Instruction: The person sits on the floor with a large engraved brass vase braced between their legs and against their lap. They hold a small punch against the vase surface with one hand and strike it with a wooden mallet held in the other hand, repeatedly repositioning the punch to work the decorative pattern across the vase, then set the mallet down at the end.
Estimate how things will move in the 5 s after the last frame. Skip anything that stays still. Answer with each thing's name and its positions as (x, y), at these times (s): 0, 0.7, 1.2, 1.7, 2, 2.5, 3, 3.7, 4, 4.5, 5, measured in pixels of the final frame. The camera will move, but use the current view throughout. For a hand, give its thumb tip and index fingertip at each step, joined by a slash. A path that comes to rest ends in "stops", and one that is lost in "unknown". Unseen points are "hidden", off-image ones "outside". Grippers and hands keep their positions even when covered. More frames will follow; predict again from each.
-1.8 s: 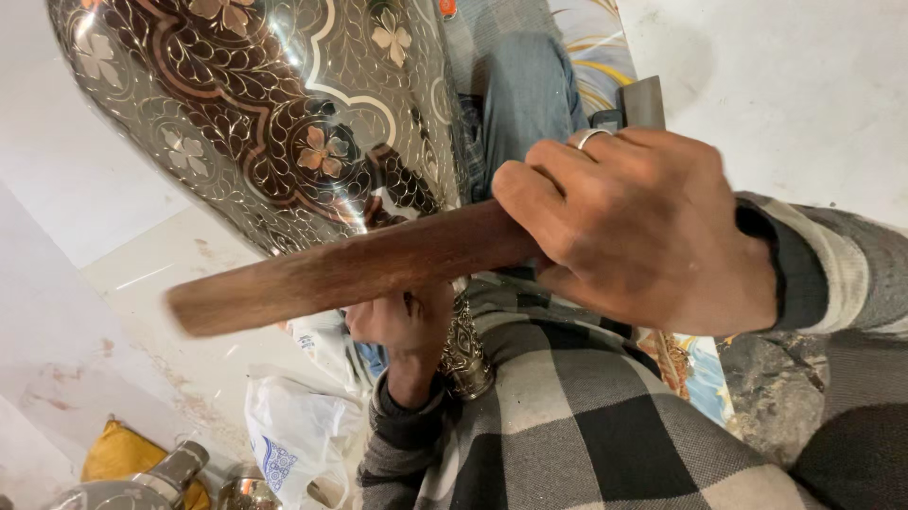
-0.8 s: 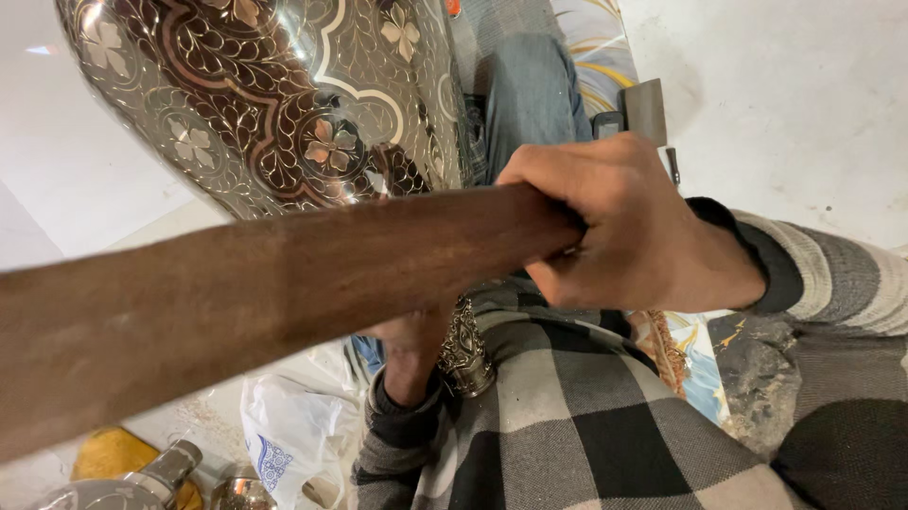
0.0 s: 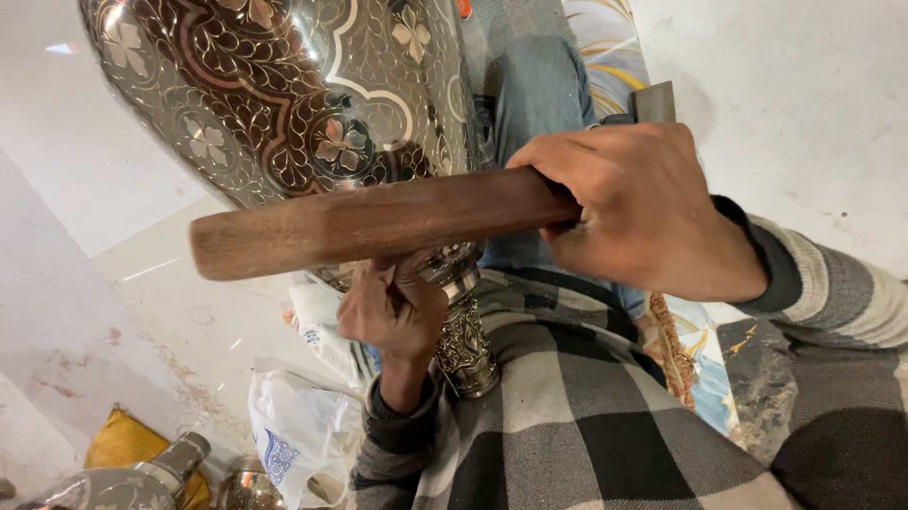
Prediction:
wooden mallet stick: (397, 220) (364, 279) (390, 260) (389, 252) (357, 278) (334, 290) (372, 242) (314, 268) (383, 240) (304, 234) (365, 234)
left hand: (399, 255)/(394, 246) (410, 268)/(387, 243) (397, 270)/(384, 253) (406, 265)/(385, 234) (412, 264)/(400, 240) (409, 271)/(385, 258) (394, 267)/(399, 261) (399, 267)/(391, 252) (398, 271)/(389, 246) (388, 264)/(381, 239) (389, 260)/(391, 240)
right hand: (556, 223)/(524, 173) (505, 255)/(498, 198) (507, 220)/(514, 188) (506, 212)/(502, 200) (474, 212)/(491, 184) (507, 257)/(469, 206) (536, 246)/(517, 195) (509, 235)/(483, 196) (519, 226)/(492, 171) (504, 216)/(476, 169) (508, 213)/(500, 164)

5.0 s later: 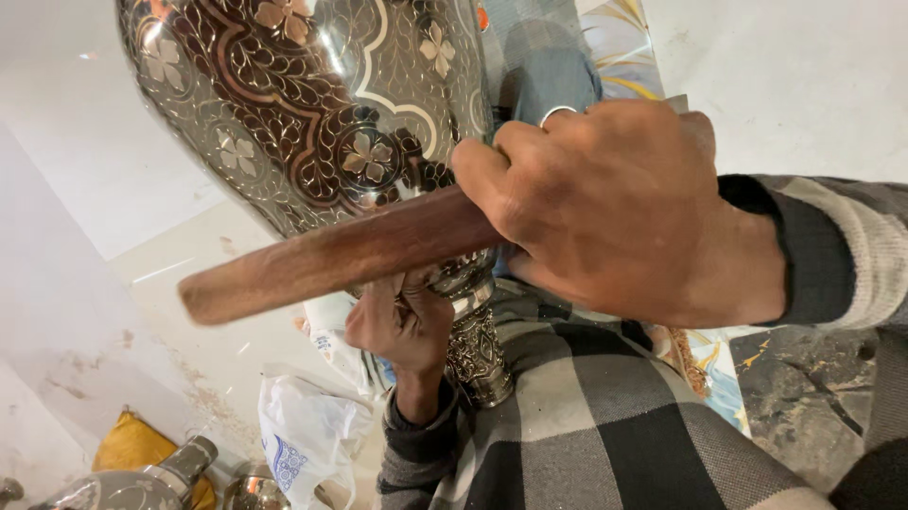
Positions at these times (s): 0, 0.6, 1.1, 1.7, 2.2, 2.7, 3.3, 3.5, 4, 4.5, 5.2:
wooden mallet stick: (383, 244) (308, 278) (364, 139) (312, 210) (394, 226) (369, 165) (312, 110) (335, 190) (419, 84) (435, 186) (479, 186)
small metal punch: hidden hidden (358, 260) hidden hidden (420, 240) (427, 233) (430, 231) (437, 225) hidden hidden
left hand: (404, 269)/(406, 249) (407, 277)/(406, 250) (404, 263)/(386, 236) (416, 279)/(403, 248) (414, 280)/(408, 249) (401, 277)/(397, 221) (421, 267)/(398, 221) (421, 288)/(393, 224) (427, 289)/(410, 217) (428, 283)/(398, 215) (423, 282)/(432, 217)
right hand: (525, 225)/(518, 177) (491, 227)/(466, 200) (479, 237)/(494, 203) (525, 218)/(527, 188) (574, 210)/(555, 169) (514, 212)/(503, 167) (510, 193)/(527, 173) (526, 196)/(523, 178) (520, 201)/(521, 168) (574, 200)/(559, 166) (593, 237)/(598, 202)

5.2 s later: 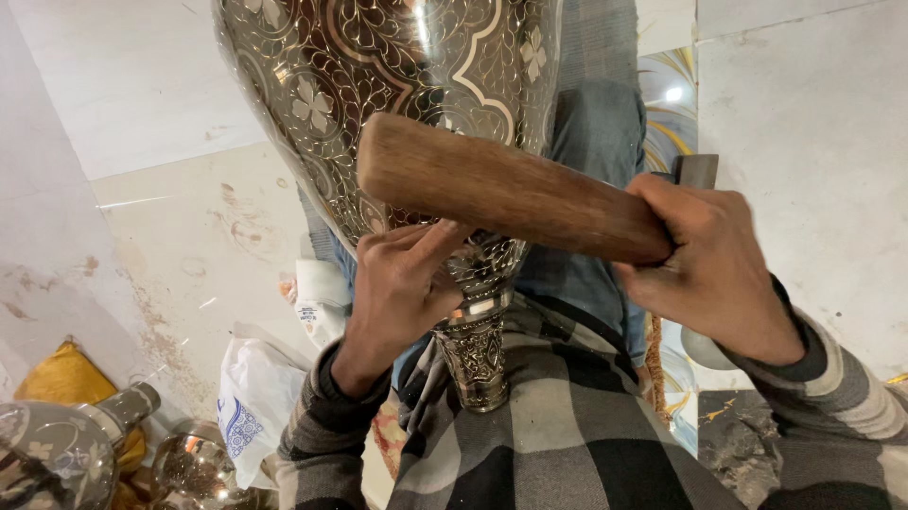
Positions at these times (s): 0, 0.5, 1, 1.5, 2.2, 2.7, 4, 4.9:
wooden mallet stick: (518, 193) (536, 199) (584, 177) (560, 198) (590, 141) (595, 97) (663, 154) (448, 143)
small metal punch: hidden hidden (508, 230) (509, 232) (483, 222) (496, 216) (453, 199) (476, 205)
large engraved brass vase: (417, 113) (417, 113) (417, 113) (417, 113) (391, 162) (389, 156) (402, 145) (431, 152)
left hand: (441, 274)/(469, 213) (450, 270)/(483, 214) (441, 274)/(492, 208) (447, 260)/(506, 205) (445, 250)/(467, 198) (456, 262)/(472, 203) (453, 225)/(432, 186) (447, 239)/(455, 195)
right hand: (617, 267)/(631, 236) (629, 265)/(634, 230) (640, 272)/(632, 231) (620, 269)/(627, 243) (607, 247)/(642, 234) (581, 213)/(611, 196) (623, 237)/(635, 200) (572, 208)/(569, 156)

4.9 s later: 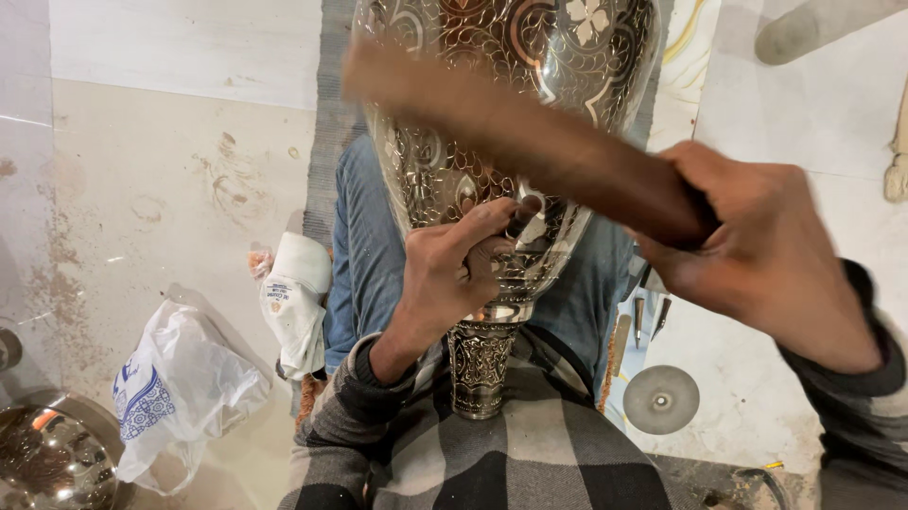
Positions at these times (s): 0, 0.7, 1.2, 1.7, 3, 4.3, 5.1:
wooden mallet stick: (539, 149) (548, 149) (581, 143) (602, 181) (748, 151) (565, 152) (617, 150)
small metal punch: (521, 217) (525, 219) (534, 222) (543, 222) (490, 192) (527, 241) (533, 239)
large engraved brass vase: (504, 156) (501, 155) (501, 155) (501, 155) (504, 149) (479, 156) (472, 146)
left hand: (478, 241)/(509, 201) (480, 245)/(516, 194) (483, 255)/(520, 201) (486, 262)/(530, 205) (485, 221)/(486, 185) (497, 248)/(511, 223) (501, 247)/(516, 221)
right hand: (633, 234)/(648, 189) (631, 243)/(653, 199) (655, 263)/(660, 225) (637, 259)/(646, 223) (668, 254)/(689, 199) (624, 282)/(645, 238) (664, 282)/(685, 249)

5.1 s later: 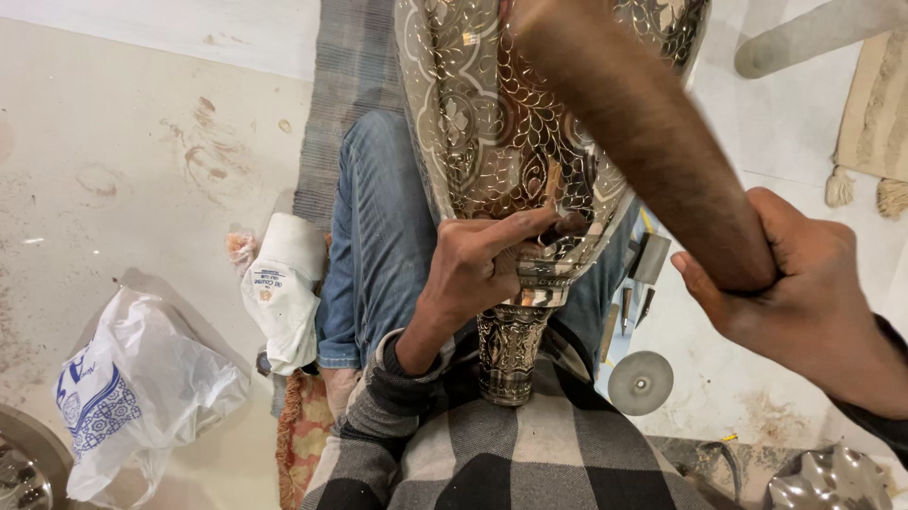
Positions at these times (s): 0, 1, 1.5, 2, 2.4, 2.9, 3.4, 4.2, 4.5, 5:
wooden mallet stick: (653, 142) (589, 193) (564, 179) (559, 216) (567, 215) (570, 212) (570, 205) (584, 198) (671, 152) (624, 167)
small metal punch: (562, 227) (534, 221) (535, 231) hidden hidden hidden hidden (541, 231) stops
left hand: (524, 235)/(550, 207) (519, 227)/(534, 197) (506, 231)/(523, 212) (504, 232)/(524, 225) (500, 233)/(523, 226) (490, 242)/(532, 218) (499, 235)/(531, 218) (499, 230)/(533, 207) (497, 234)/(525, 214) (495, 237)/(528, 215)
right hand: (692, 270)/(715, 239) (684, 288)/(693, 254) (677, 285)/(689, 252) (681, 288)/(689, 245) (669, 294)/(678, 257) (666, 292)/(678, 255) (665, 287)/(668, 251) (669, 288)/(676, 257) (646, 284)/(667, 271) (657, 260)/(677, 229)

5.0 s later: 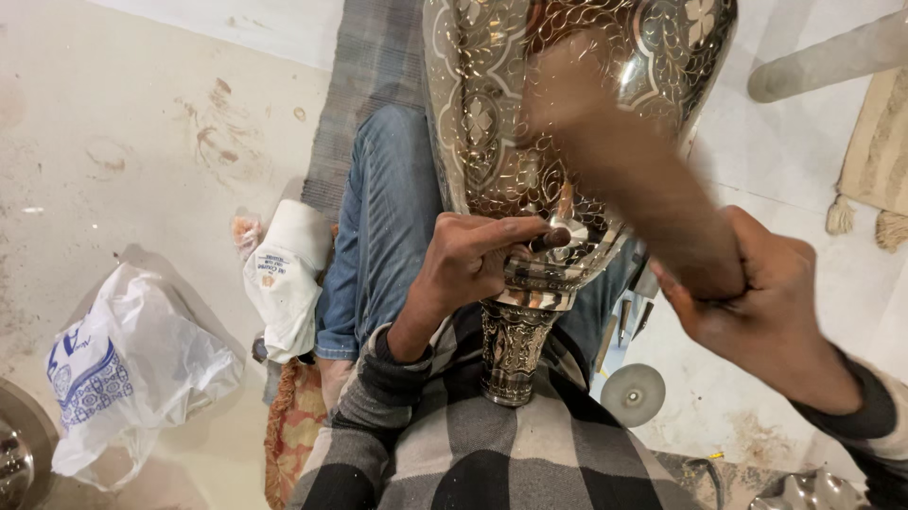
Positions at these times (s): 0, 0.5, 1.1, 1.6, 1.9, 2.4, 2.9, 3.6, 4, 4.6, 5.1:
wooden mallet stick: (638, 177) (669, 206) (738, 136) (575, 232) (613, 187) (666, 170) (612, 206) (619, 190) (600, 222) (754, 148) (803, 185)
left hand: (503, 238)/(539, 218) (504, 242)/(543, 223) (492, 238)/(529, 223) (504, 234)/(526, 240) (492, 235)/(530, 221) (498, 231)/(533, 220) (496, 240)/(545, 217) (511, 219)/(534, 210) (505, 225)/(534, 217) (499, 240)/(542, 221) (512, 237)/(544, 221)
right hand: (664, 271)/(686, 242) (679, 296)/(693, 263) (648, 275)/(667, 263) (705, 295)/(719, 269) (656, 291)/(679, 259) (698, 289)/(711, 250) (685, 273)/(698, 256) (683, 278)/(704, 249) (689, 272)/(697, 261) (678, 272)/(697, 237) (675, 256)/(697, 243)

